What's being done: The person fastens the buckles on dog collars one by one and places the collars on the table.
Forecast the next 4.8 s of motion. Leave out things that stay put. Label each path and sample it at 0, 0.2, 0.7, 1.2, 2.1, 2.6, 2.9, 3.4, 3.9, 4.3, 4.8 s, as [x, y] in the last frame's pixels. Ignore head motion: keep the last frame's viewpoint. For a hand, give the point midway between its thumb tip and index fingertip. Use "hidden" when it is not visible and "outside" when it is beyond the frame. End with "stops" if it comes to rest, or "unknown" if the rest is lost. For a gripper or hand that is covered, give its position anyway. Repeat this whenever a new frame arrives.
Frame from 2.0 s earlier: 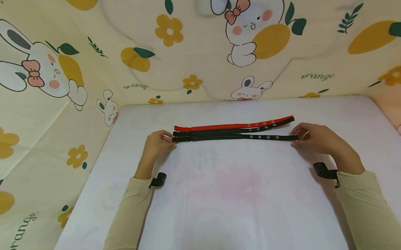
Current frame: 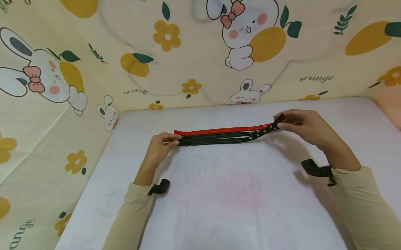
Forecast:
black dog collar with metal buckle: [231, 142] [229, 141] [228, 141] [229, 146] [231, 154] [232, 159] [232, 161] [234, 163] [235, 164] [233, 160] [232, 152]
left hand: [182, 140] [178, 143] [179, 146] [186, 134] [205, 125] [212, 127] [216, 131] [221, 134] [224, 136] [223, 135] [212, 126]
right hand: [280, 122] [280, 122] [277, 126] [271, 118] [253, 121] [242, 129] [236, 135] [232, 137] [231, 138] [231, 139] [239, 131]

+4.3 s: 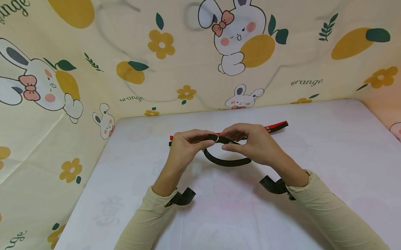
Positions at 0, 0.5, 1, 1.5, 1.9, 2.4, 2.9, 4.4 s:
black dog collar with metal buckle: [228, 163] [227, 155] [228, 160] [229, 160] [229, 159] [229, 159] [228, 161] [227, 163]
left hand: [217, 138] [207, 129] [210, 131] [213, 134] [215, 136] [219, 138] [221, 140] [217, 136]
right hand: [226, 142] [232, 134] [234, 133] [233, 134] [231, 137] [228, 140] [226, 141] [229, 133]

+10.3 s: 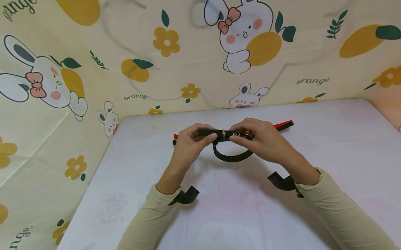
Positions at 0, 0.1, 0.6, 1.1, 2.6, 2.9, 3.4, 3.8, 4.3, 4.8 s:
black dog collar with metal buckle: [232, 158] [233, 158] [232, 160] [231, 161] [230, 164] [229, 165] [229, 164] [226, 163] [226, 158] [225, 154]
left hand: [220, 133] [221, 134] [226, 139] [226, 139] [223, 133] [223, 131] [222, 130] [221, 130] [218, 130] [217, 130]
right hand: [234, 136] [234, 137] [230, 140] [230, 142] [235, 128] [235, 128] [234, 128] [233, 130] [235, 129] [239, 127]

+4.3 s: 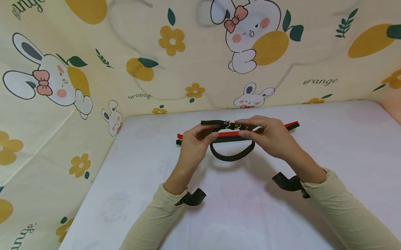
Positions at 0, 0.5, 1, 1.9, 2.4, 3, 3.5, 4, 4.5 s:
black dog collar with metal buckle: [231, 158] [230, 154] [228, 152] [225, 149] [226, 148] [225, 152] [227, 157] [229, 158] [235, 161]
left hand: [223, 130] [222, 130] [228, 136] [229, 136] [230, 136] [228, 133] [225, 132] stops
right hand: [241, 129] [244, 127] [237, 130] [236, 137] [237, 139] [235, 137] [236, 134] [238, 135] [242, 129]

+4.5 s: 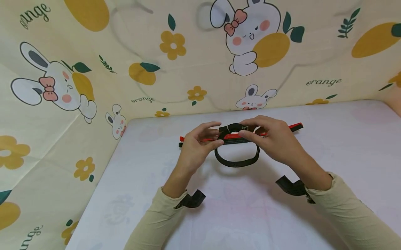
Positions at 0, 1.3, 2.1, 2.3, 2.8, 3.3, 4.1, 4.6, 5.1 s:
black dog collar with metal buckle: [236, 164] [231, 164] [224, 169] [217, 173] [203, 179] [193, 180] stops
left hand: [226, 133] [217, 130] [214, 148] [208, 152] [195, 160] [187, 163] [183, 155] [183, 138] [181, 143]
right hand: [243, 131] [249, 139] [242, 145] [234, 150] [218, 160] [208, 163] [221, 153] [271, 125] [301, 124]

